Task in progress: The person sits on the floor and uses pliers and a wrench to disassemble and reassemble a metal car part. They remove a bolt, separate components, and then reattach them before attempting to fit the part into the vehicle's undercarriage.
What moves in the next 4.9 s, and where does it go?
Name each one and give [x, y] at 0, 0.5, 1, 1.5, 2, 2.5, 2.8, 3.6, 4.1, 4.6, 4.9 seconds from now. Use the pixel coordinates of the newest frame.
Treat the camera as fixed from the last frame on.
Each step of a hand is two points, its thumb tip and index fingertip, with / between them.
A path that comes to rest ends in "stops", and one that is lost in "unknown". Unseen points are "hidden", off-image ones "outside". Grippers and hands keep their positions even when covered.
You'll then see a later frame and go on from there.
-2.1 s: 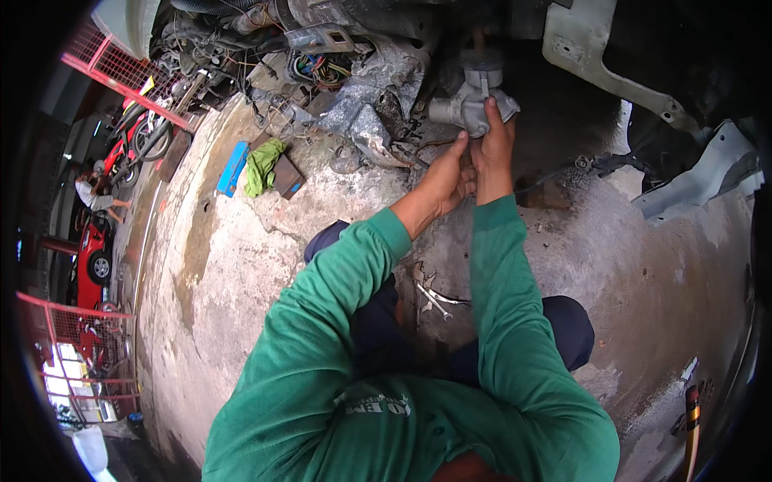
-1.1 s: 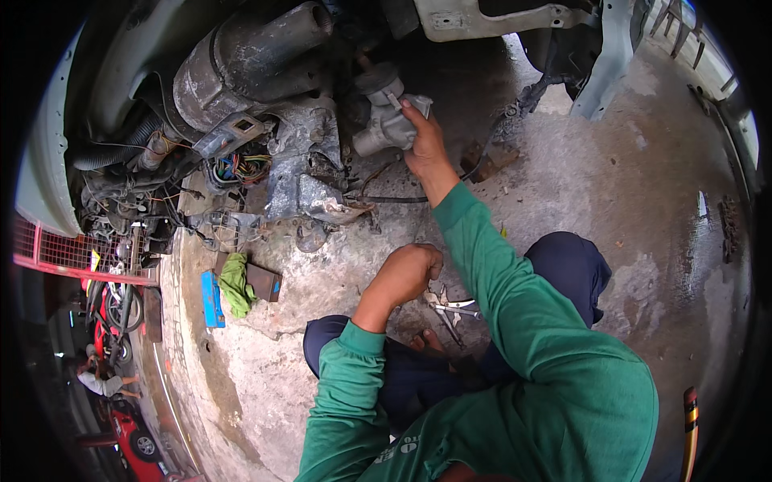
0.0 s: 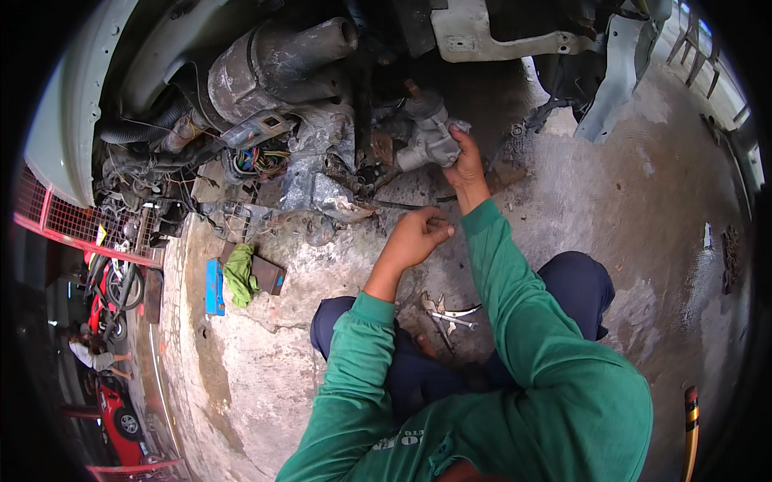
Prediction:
grey metal steering gearbox with bracket: [427, 135] [456, 135] [459, 133] [471, 146] [490, 129] [480, 147] [460, 163] [464, 166] [461, 169] stops
black cable: [404, 206] [404, 206] [423, 204] [442, 202] [460, 201] hidden hidden hidden hidden [475, 177] [475, 177]
left hand: [449, 231]/[442, 217] [418, 157]/[427, 159] [433, 159]/[433, 159] [447, 172]/[451, 169] [443, 216]/[437, 207] [452, 197]/[404, 158] [449, 193]/[392, 158] [453, 197]/[395, 154] [448, 203]/[400, 157] [459, 235]/[435, 200] [464, 234]/[442, 211]
right hand: [452, 128]/[442, 119] [488, 130]/[468, 119] [495, 130]/[476, 118] [485, 140]/[489, 130] [515, 134]/[504, 114] [505, 143]/[493, 126] [486, 155]/[480, 140] [483, 161]/[479, 146] [482, 164]/[473, 151] [486, 163]/[480, 149] [496, 151]/[479, 147]

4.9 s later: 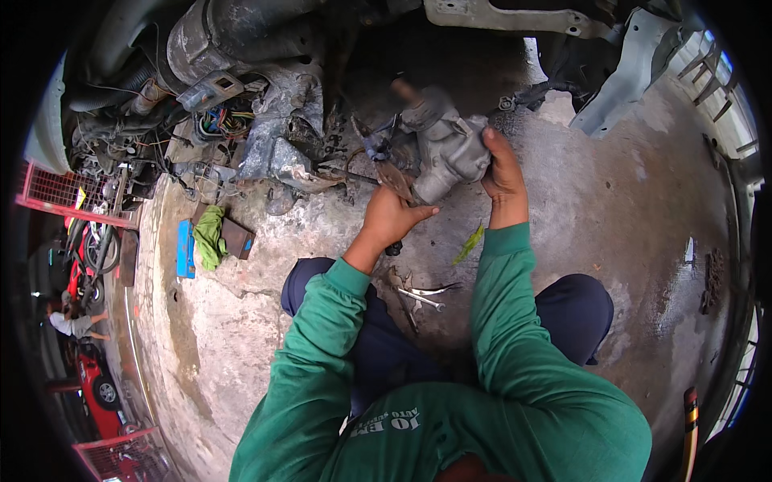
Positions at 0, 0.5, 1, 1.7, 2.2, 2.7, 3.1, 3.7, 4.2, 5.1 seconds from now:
grey metal steering gearbox with bracket: [442, 147] [441, 202] [368, 286] [315, 308] [298, 323] [307, 333] [312, 338] [295, 307] [307, 289] [302, 308]
left hand: [437, 211]/[416, 185] [424, 259]/[397, 245] [359, 322]/[337, 301] [313, 315]/[315, 309] [276, 308]/[274, 305] [277, 324]/[296, 328] [292, 338]/[309, 327] [296, 326]/[285, 309] [311, 303]/[292, 296] [286, 321]/[298, 318]
right hand: [482, 128]/[464, 122] [494, 144]/[458, 130] [378, 245]/[382, 223] [322, 282]/[327, 279] [325, 310]/[334, 299] [329, 316]/[328, 311] [337, 318]/[337, 317] [327, 300]/[331, 296] [336, 297]/[340, 287] [322, 322]/[326, 310]

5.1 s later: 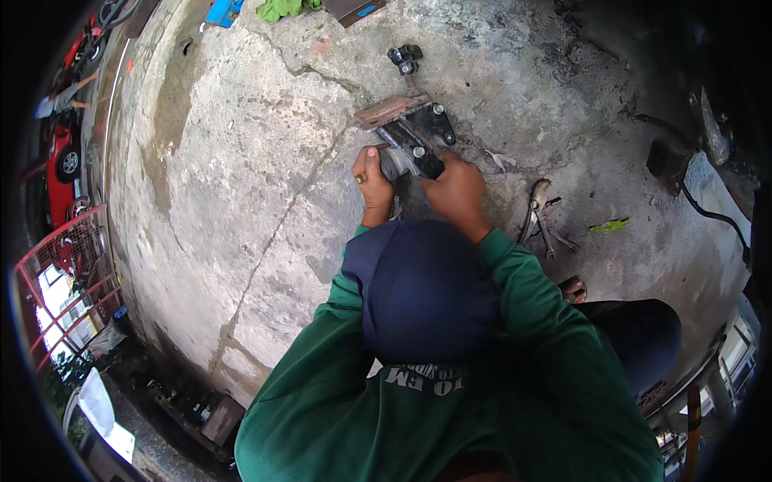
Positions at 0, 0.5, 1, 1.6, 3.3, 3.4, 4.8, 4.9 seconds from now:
grey metal steering gearbox with bracket: [407, 141] [421, 134] [431, 140] [432, 146] [353, 221] [350, 223] [339, 211] [340, 214]
silver combination wrench: [544, 234] [544, 234] [544, 234] hidden [360, 199] [353, 204] [332, 150] [326, 175]
left hand: [370, 146]/[385, 147] [403, 143]/[399, 145] [416, 192]/[407, 162] [430, 167]/[416, 145] [338, 239]/[335, 225] [334, 240]/[331, 227] [321, 213]/[307, 220] [329, 219]/[312, 224]
right hand: [427, 179]/[441, 166] [448, 166]/[459, 150] [461, 166]/[465, 151] [541, 218]/[546, 208] [398, 176]/[380, 171] [395, 179]/[377, 174] [365, 140]/[359, 133] [366, 155]/[360, 145]

